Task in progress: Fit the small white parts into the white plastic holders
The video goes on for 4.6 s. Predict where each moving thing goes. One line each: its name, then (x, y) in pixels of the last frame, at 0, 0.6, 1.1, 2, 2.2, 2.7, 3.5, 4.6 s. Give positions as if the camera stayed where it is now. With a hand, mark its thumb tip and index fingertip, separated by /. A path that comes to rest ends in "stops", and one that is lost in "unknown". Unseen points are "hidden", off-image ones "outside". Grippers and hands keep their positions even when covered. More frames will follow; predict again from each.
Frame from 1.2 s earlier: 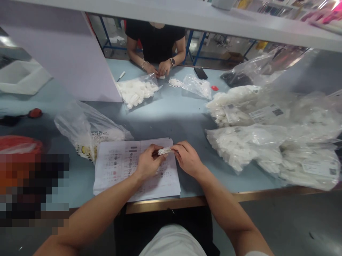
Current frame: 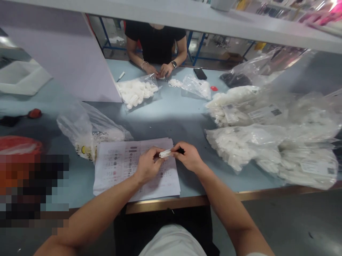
right hand: (172, 152)/(172, 152) (179, 145)/(176, 141) (176, 146)/(175, 145) (174, 151)/(168, 152) (174, 151)/(169, 152) (172, 154)/(169, 148) (186, 152)/(186, 152) (178, 147)/(176, 147)

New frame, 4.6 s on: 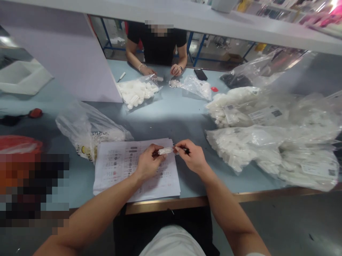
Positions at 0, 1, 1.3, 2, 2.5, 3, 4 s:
right hand: (178, 148)/(176, 147) (172, 155)/(172, 153) (173, 152)/(171, 146) (185, 142)/(183, 140) (183, 151)/(182, 151) (186, 150)/(185, 151) (173, 153)/(169, 153)

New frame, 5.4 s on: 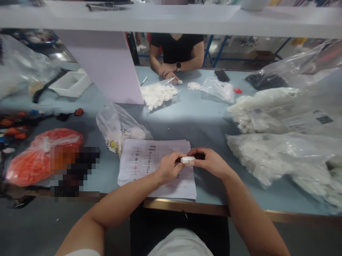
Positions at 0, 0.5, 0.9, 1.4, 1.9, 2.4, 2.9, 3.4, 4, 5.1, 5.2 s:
white oblong plastic holder: (188, 160) (188, 161) (191, 165) (190, 164) (189, 162) (189, 162) (189, 162) (184, 154) (182, 151) (184, 154) (184, 154)
left hand: (184, 163)/(185, 158) (184, 165)/(186, 159) (187, 169)/(188, 163) (187, 168)/(188, 163) (188, 166)/(186, 161) (188, 166)/(187, 161) (188, 166)/(186, 161) (184, 158)/(181, 152) (183, 154)/(178, 150) (184, 158)/(181, 153) (184, 157)/(181, 152)
right hand: (190, 162)/(188, 158) (193, 163)/(190, 156) (200, 154)/(201, 152) (207, 153)/(203, 152) (208, 149)/(204, 151) (208, 146)/(202, 146) (207, 146)/(203, 144) (205, 144)/(204, 142) (192, 151)/(190, 150) (189, 156)/(187, 150) (189, 155)/(187, 150)

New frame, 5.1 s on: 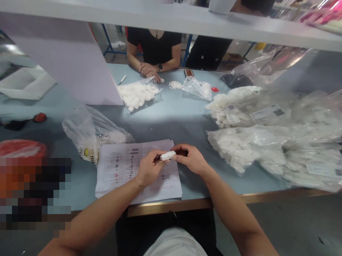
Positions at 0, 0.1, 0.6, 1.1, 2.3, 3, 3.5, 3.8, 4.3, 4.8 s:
white oblong plastic holder: (168, 156) (168, 155) (165, 152) (166, 152) (166, 155) (173, 164) (175, 167) stops
left hand: (168, 159)/(165, 154) (168, 158)/(165, 154) (166, 156)/(162, 151) (166, 156)/(162, 151) (168, 158)/(164, 154) (171, 169)/(170, 162) (173, 171)/(173, 166) (173, 173)/(174, 167) stops
right hand: (172, 157)/(171, 151) (173, 156)/(171, 151) (190, 148)/(189, 148) (193, 148)/(191, 148) (176, 154)/(172, 156) (176, 166)/(174, 162) (186, 148)/(185, 147) (185, 148)/(183, 145) (181, 154)/(181, 149) (188, 145)/(188, 147)

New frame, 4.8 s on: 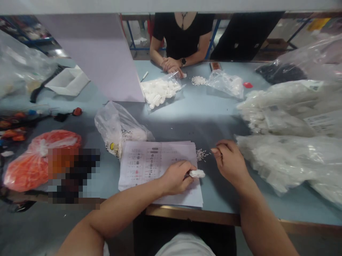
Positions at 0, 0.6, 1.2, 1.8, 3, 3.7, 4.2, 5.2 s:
white oblong plastic holder: (197, 174) (197, 173) (197, 173) (197, 173) (197, 173) (197, 173) (196, 169) (190, 159)
left hand: (192, 178)/(195, 172) (194, 178)/(195, 171) (194, 178)/(195, 171) (194, 178)/(195, 171) (194, 178)/(195, 171) (194, 178)/(195, 172) (194, 172)/(192, 167) (190, 163)/(186, 158)
right hand: (213, 149)/(212, 151) (208, 154)/(207, 152) (206, 154)/(204, 155) stops

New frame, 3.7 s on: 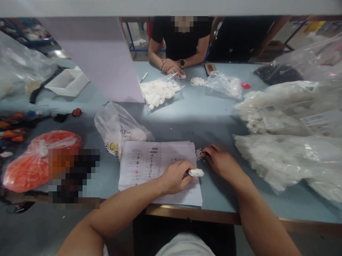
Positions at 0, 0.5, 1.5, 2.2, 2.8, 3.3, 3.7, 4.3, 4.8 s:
white oblong plastic holder: (197, 172) (195, 168) (190, 158) (190, 161) (193, 165) stops
left hand: (193, 177)/(194, 171) (193, 172)/(192, 166) (189, 163)/(185, 158) (190, 165)/(187, 159) (191, 169)/(190, 163) stops

